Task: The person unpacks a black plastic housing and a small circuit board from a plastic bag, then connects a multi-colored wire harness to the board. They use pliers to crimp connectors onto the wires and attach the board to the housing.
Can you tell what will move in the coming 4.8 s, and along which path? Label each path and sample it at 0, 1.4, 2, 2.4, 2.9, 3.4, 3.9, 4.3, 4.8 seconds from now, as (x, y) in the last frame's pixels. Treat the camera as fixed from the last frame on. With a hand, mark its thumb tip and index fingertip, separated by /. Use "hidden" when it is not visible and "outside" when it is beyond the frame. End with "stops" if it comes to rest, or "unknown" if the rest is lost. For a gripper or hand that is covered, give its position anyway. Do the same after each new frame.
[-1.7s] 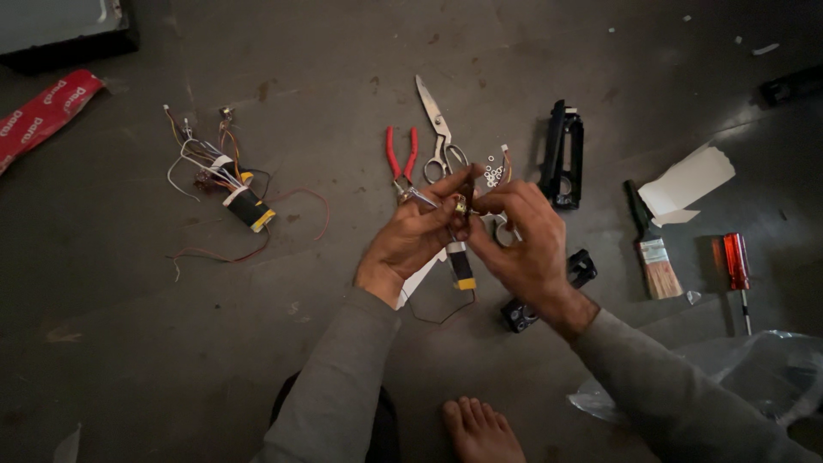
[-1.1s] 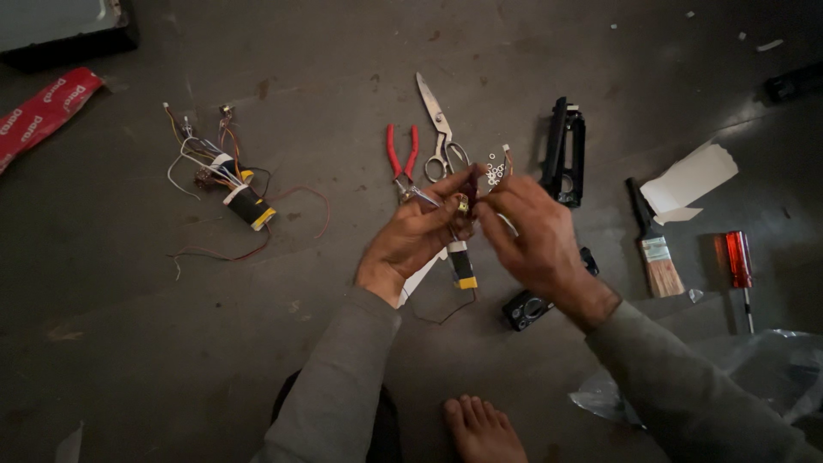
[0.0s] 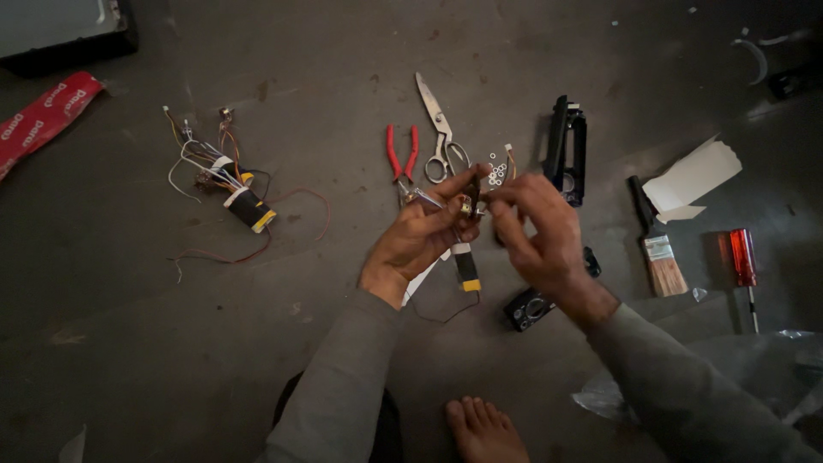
black plate with wire harness and battery: (471, 203) (452, 208) (448, 217) (451, 204) (461, 202) (468, 204) (469, 195) (468, 192) (461, 196)
left hand: (456, 199)/(484, 171) (457, 188)/(474, 168) (451, 207)/(462, 178) (435, 199)/(452, 174) (457, 209)/(472, 175) (463, 215)/(474, 177) (458, 207)/(468, 172) (453, 196)/(473, 162) (448, 196)/(469, 159)
right hand: (493, 205)/(488, 198) (477, 239)/(476, 211) (463, 209)/(460, 243) (468, 222)/(470, 189) (475, 209)/(475, 233) (474, 214)/(472, 230) (486, 198)/(483, 221) (478, 209)/(478, 196) (476, 200)/(471, 210)

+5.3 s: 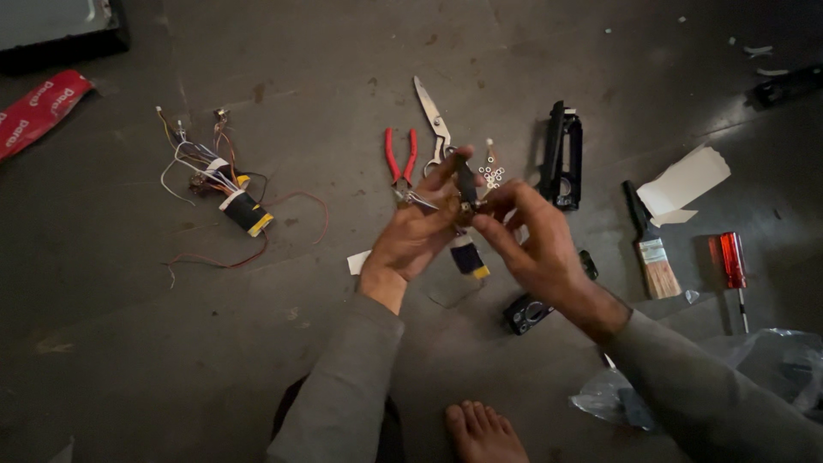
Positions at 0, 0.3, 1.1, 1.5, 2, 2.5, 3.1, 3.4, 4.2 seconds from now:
black plate with wire harness and battery: (467, 190) (477, 184) (483, 205) (496, 200) (491, 210) (484, 199) (399, 184) (380, 181) (325, 177)
left hand: (455, 204)/(466, 154) (476, 202)/(473, 151) (321, 177)/(369, 149) (428, 166)/(409, 129) (516, 214)/(511, 183) (489, 204)/(489, 193) (415, 178)/(406, 171) (396, 178)/(388, 171) (335, 168)/(326, 171)
right hand: (476, 222)/(479, 208) (481, 217)/(497, 192) (513, 215)/(512, 192) (521, 206)/(519, 144) (524, 215)/(522, 145) (523, 204)/(523, 138) (700, 195)/(704, 185) (713, 246)/(720, 247) (392, 168)/(383, 149)

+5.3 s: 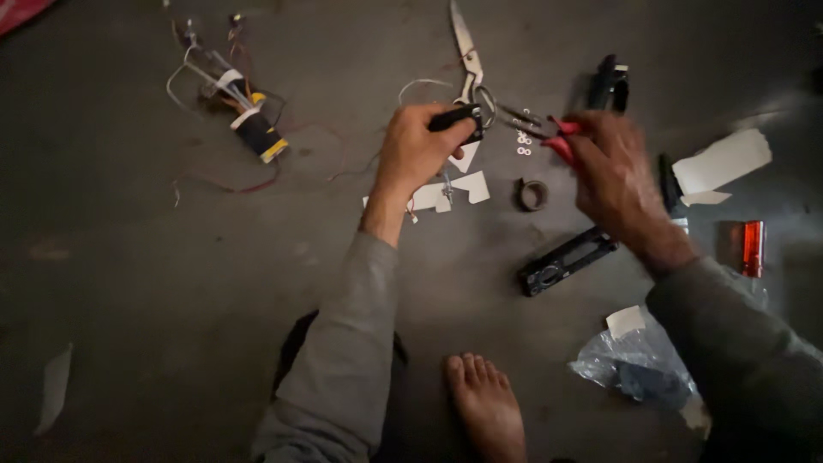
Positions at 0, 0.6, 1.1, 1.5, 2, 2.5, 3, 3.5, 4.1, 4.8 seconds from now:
black plate with wire harness and battery: (457, 123) (472, 156) (470, 165) (477, 149) (477, 122) (477, 105) (481, 108) stops
red-handled pliers: (547, 132) (555, 144) (546, 154) (552, 150) (528, 158) (559, 154) (551, 149) stops
left hand: (471, 122)/(471, 117) (480, 161)/(479, 164) (476, 171)/(470, 176) (488, 149)/(489, 154) (495, 120)/(494, 112) (488, 108)/(480, 80) (494, 111)/(487, 81) stops
right hand: (568, 160)/(562, 142) (587, 142)/(575, 131) (574, 156)/(563, 137) (564, 151)/(573, 145) (538, 186)/(544, 177) (586, 209)/(574, 174) (569, 183)/(572, 164) (574, 187)/(575, 166) (573, 186)/(576, 171) (568, 190)/(574, 174)

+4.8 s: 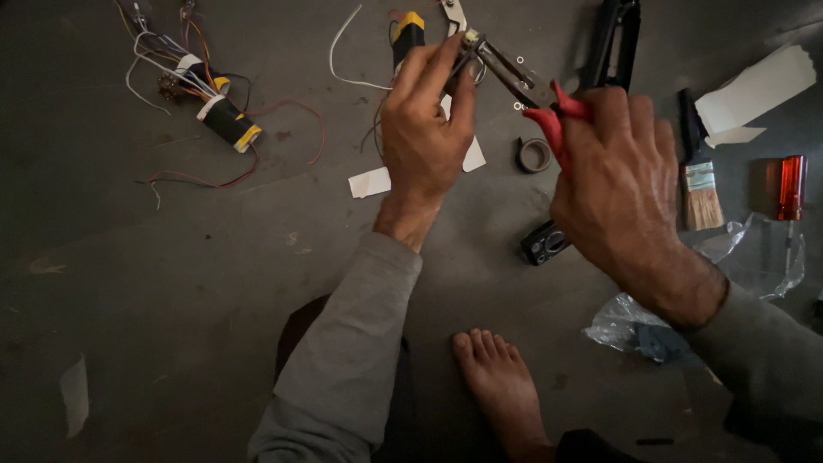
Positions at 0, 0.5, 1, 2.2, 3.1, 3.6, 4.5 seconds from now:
black plate with wire harness and battery: (460, 63) (472, 69) (467, 68) (475, 69) stops
red-handled pliers: (545, 103) (560, 117) (564, 114) (557, 119) (559, 124) (556, 118) (551, 122)
left hand: (472, 69)/(463, 35) (481, 71)/(480, 35) (475, 73)/(472, 36) (482, 79)/(478, 40) stops
right hand: (566, 148)/(572, 128) (614, 160)/(564, 163) (600, 172)/(583, 139) (583, 182)/(573, 122) (592, 197)/(567, 138) (588, 193)/(575, 134) (586, 199)/(553, 153)

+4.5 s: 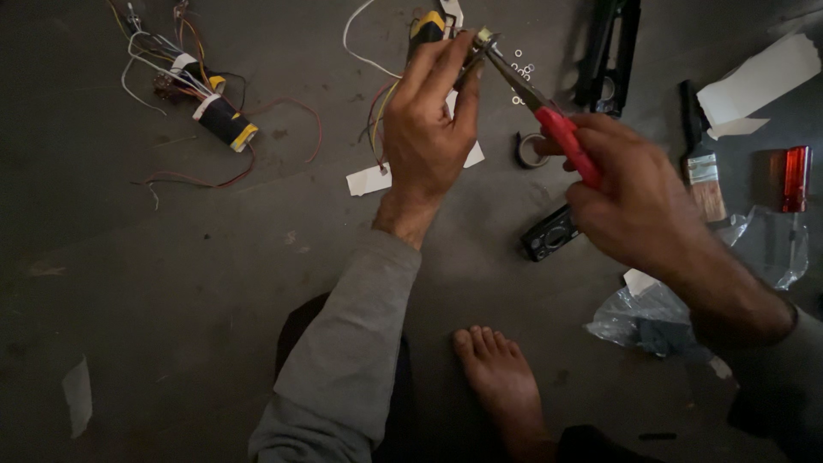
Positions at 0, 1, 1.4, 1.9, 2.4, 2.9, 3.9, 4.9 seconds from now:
black plate with wire harness and battery: (471, 62) (474, 64) (464, 67) (469, 111) (466, 137) (469, 124) (486, 99) (424, 115)
red-handled pliers: (548, 114) (557, 124) (553, 125) (571, 109) (565, 110) (573, 103) (577, 150) (541, 105)
left hand: (479, 69)/(473, 30) (482, 66)/(477, 30) (478, 65)/(470, 31) (484, 110)/(486, 98) (478, 142)/(473, 142) (480, 126)/(478, 126) (500, 103)/(506, 96) (450, 100)/(444, 116)
right hand: (584, 193)/(550, 146) (588, 198)/(556, 185) (598, 184)/(566, 153) (595, 113)/(610, 79) (599, 101)/(601, 72) (593, 106)/(610, 77) (568, 169)/(588, 146) (563, 127)/(581, 116)

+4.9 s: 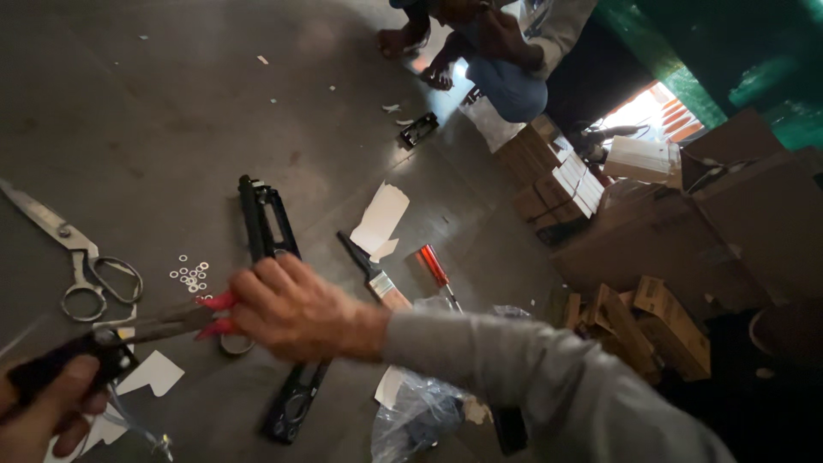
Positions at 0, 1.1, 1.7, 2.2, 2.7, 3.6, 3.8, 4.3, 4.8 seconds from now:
black plate with wire harness and battery: (75, 365) (100, 368) (113, 380) (134, 379) (119, 358) (126, 349) (133, 349) (155, 370) (162, 379)
red-handled pliers: (203, 316) (202, 305) (208, 315) (220, 305) (224, 298) (240, 297) (249, 296) (262, 291) (260, 288)
left hand: (108, 336)/(110, 351) (116, 366)/(132, 359) (130, 378)/(142, 378) (147, 380)/(147, 388) (129, 356)/(135, 359) (182, 362)/(121, 305) (193, 365)/(123, 309) (207, 391)/(162, 340) (217, 403)/(168, 346)
right hand: (234, 325)/(247, 309) (238, 299)/(248, 280) (238, 307)/(226, 278) (267, 261)/(210, 276) (245, 292)/(246, 275) (271, 305)/(272, 289) (280, 299)/(281, 286) (311, 264)/(268, 263) (301, 246)/(264, 249)

